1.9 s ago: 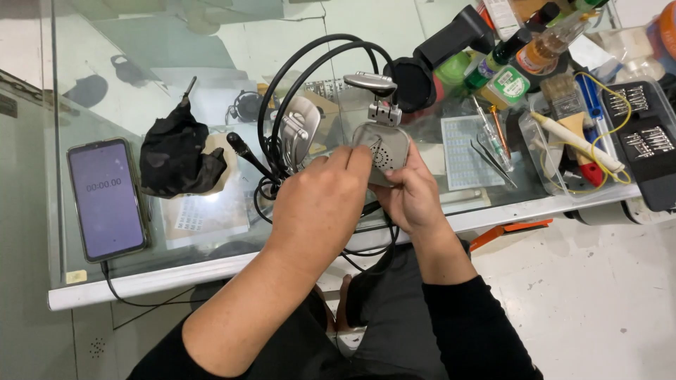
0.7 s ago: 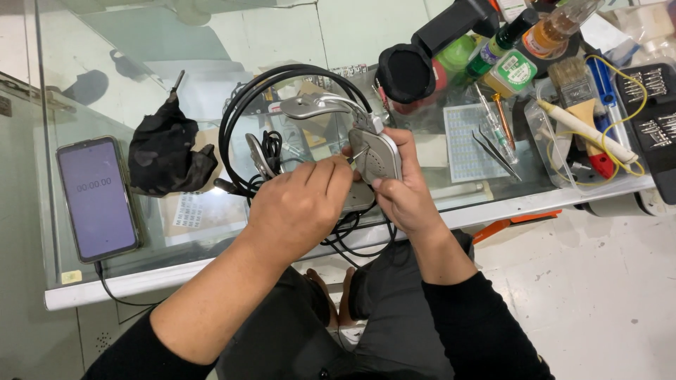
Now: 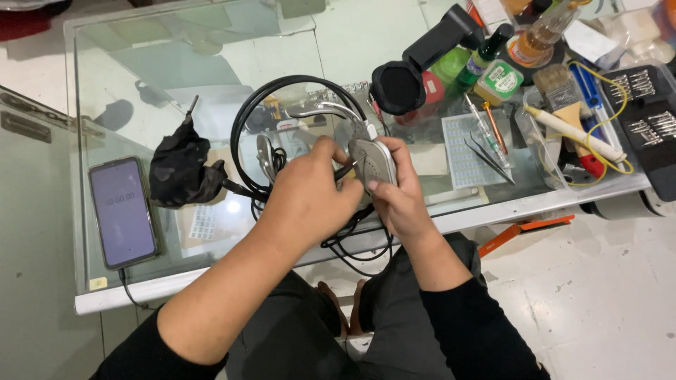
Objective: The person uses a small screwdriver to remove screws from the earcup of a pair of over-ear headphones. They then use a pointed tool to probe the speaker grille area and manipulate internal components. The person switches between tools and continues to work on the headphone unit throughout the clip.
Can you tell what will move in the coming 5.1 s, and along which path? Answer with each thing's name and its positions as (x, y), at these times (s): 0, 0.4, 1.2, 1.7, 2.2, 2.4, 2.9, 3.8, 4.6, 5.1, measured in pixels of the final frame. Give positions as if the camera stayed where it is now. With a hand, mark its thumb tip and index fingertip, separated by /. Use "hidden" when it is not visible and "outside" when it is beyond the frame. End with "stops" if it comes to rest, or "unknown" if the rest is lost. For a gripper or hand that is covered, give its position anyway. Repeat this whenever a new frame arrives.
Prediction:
silver over-ear headphones: (371, 161) (378, 167) (371, 177) (388, 168) (382, 171) (377, 171) (381, 171) (376, 171) stops
small black-handled screwdriver: (342, 171) (348, 170) (361, 167) (360, 167) (360, 167) (358, 164) (359, 165) (351, 168) stops
left hand: (347, 177)/(341, 164) (333, 171)/(347, 156) (350, 163)/(347, 191) (341, 164)/(354, 159) (341, 168)/(331, 176) (339, 166)/(339, 160) (335, 170)/(332, 178) (344, 176)/(327, 180) stops
right hand: (372, 185)/(378, 146) (393, 154)/(375, 138) (396, 175)/(374, 156) (411, 151)/(373, 139) (400, 154)/(371, 145) (400, 159)/(375, 146) (394, 154)/(365, 141) stops

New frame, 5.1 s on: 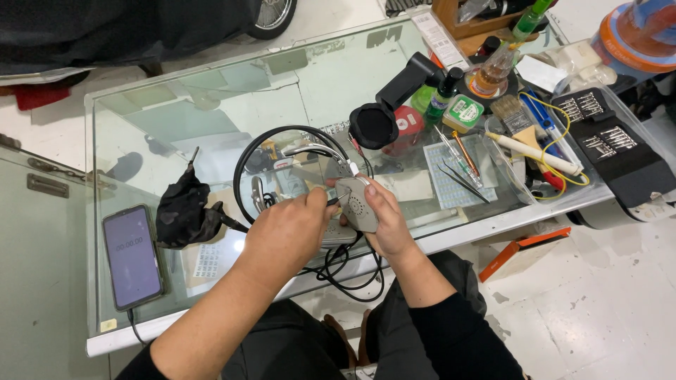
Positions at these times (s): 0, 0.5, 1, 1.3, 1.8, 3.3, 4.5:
small black-handled screwdriver: (333, 201) (332, 201) (332, 200) (330, 203) (331, 201) (332, 196) (350, 215)
left hand: (330, 209)/(314, 215) (326, 210)/(314, 212) (324, 209)/(315, 211) (318, 209)/(317, 209) (328, 207)/(315, 206) (328, 204)/(311, 219) (332, 222)/(336, 219)
right hand: (366, 183)/(346, 173) (373, 179)/(341, 176) (373, 178)/(341, 177) (370, 178)/(341, 176) (373, 177)/(343, 177) (378, 172)/(342, 176) (385, 171)/(337, 175)

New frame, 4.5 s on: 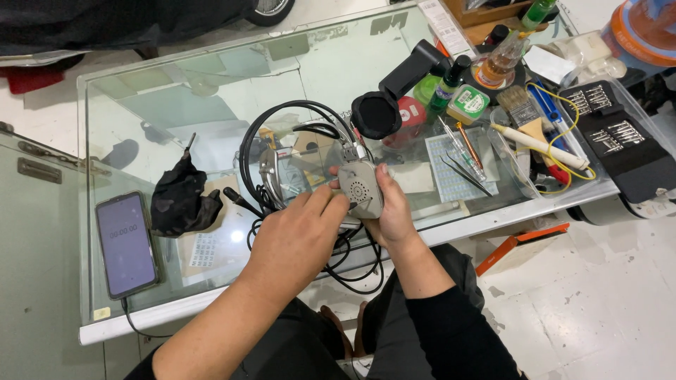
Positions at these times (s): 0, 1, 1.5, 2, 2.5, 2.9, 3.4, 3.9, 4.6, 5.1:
left hand: (332, 213)/(336, 209) (338, 214)/(340, 205) (356, 201)/(352, 229) (343, 209)/(350, 203) (354, 209)/(343, 208) (351, 206)/(337, 209) (347, 209)/(335, 211) (355, 216)/(341, 201) (346, 207)/(334, 208) (358, 212)/(339, 205)
right hand: (387, 161)/(338, 165) (388, 168)/(345, 164) (394, 171)/(358, 165) (392, 166)/(358, 158) stops

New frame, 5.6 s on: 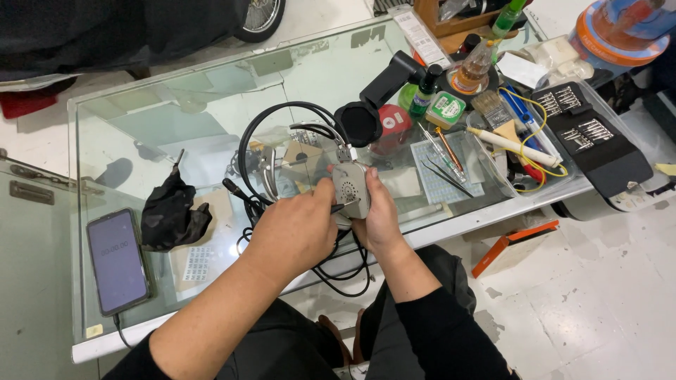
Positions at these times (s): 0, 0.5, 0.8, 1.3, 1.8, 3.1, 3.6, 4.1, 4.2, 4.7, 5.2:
silver over-ear headphones: (350, 187) (351, 187) (353, 187) (362, 184) (356, 186) (348, 197) (364, 192) (365, 197) (366, 199) (357, 199) (358, 198)
small black-handled screwdriver: (338, 208) (335, 168) (344, 180) (332, 201) (332, 199) (326, 209) (345, 203) (339, 213) (337, 214) (325, 215) (331, 219)
left hand: (330, 215)/(324, 203) (330, 176)/(319, 194) (342, 180)/(341, 195) (319, 208)/(320, 204) (311, 209)/(319, 203) (321, 208)/(318, 226) (314, 209)/(326, 200) (326, 224)/(319, 233) (335, 213)/(321, 233) (321, 227)/(319, 219) (327, 220)/(312, 232)
right hand: (376, 168)/(343, 163) (369, 170)/(348, 159) (369, 172)/(349, 158) (389, 169)/(354, 159) (380, 169)/(347, 160) (360, 192)/(341, 170) (386, 182)/(361, 166) (389, 189)/(361, 170) (392, 194)/(361, 171) (376, 195)/(354, 172) (381, 196)/(353, 169)

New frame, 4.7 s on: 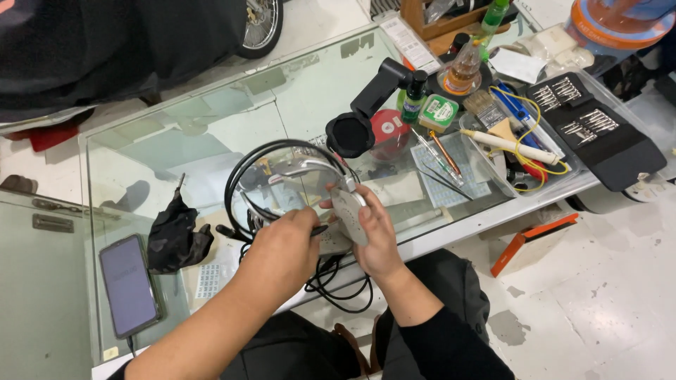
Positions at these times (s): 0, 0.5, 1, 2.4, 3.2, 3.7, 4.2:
silver over-ear headphones: (348, 212) (348, 211) (338, 212) (349, 210) (344, 217) (337, 219) (332, 225)
small black-handled screwdriver: (319, 229) (325, 232) (314, 233) (318, 237) (293, 226) (312, 256) (311, 255)
left hand: (316, 241)/(314, 233) (321, 234)/(308, 247) (319, 254)/(310, 231) (299, 261)/(304, 229) (276, 245)/(283, 227) (310, 276)/(300, 263) (285, 283)/(295, 264)
right hand: (365, 207)/(344, 184) (369, 208)/(343, 181) (351, 209)/(330, 178) (382, 190)/(329, 189) (374, 194)/(324, 198) (365, 198)/(320, 194) (354, 205)/(312, 195)

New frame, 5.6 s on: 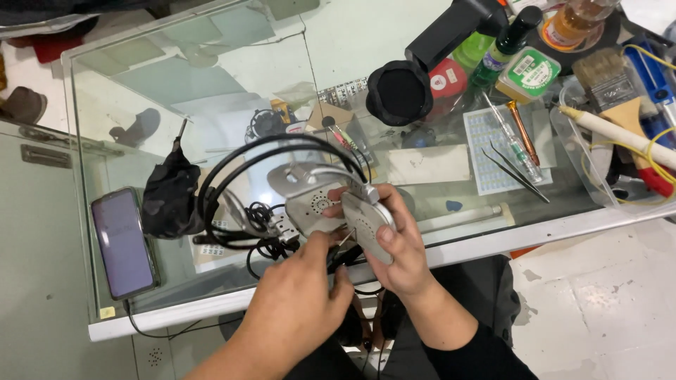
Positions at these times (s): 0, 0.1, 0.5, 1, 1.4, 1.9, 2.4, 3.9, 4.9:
silver over-ear headphones: (365, 222) (370, 225) (377, 224) (374, 224) (381, 223) (356, 262) (349, 242) (365, 222) (354, 233)
small black-handled screwdriver: (335, 251) (342, 245) (339, 250) (340, 251) hidden hidden hidden (328, 294) (347, 276)
left hand: (341, 273)/(337, 241) (326, 268)/(329, 251) (340, 259)/(350, 244) (340, 257)/(354, 242) (329, 266)/(356, 233) (321, 272)/(305, 297) (319, 276)/(329, 260) (331, 306)/(330, 284) (335, 288)/(336, 275)
right hand: (382, 229)/(364, 200) (390, 229)/(369, 185) (403, 219)/(360, 191) (396, 224)/(372, 192) (402, 229)/(377, 200) (366, 292)/(331, 240) (362, 267)/(331, 216) (404, 203)/(343, 188) (393, 219)/(332, 203)

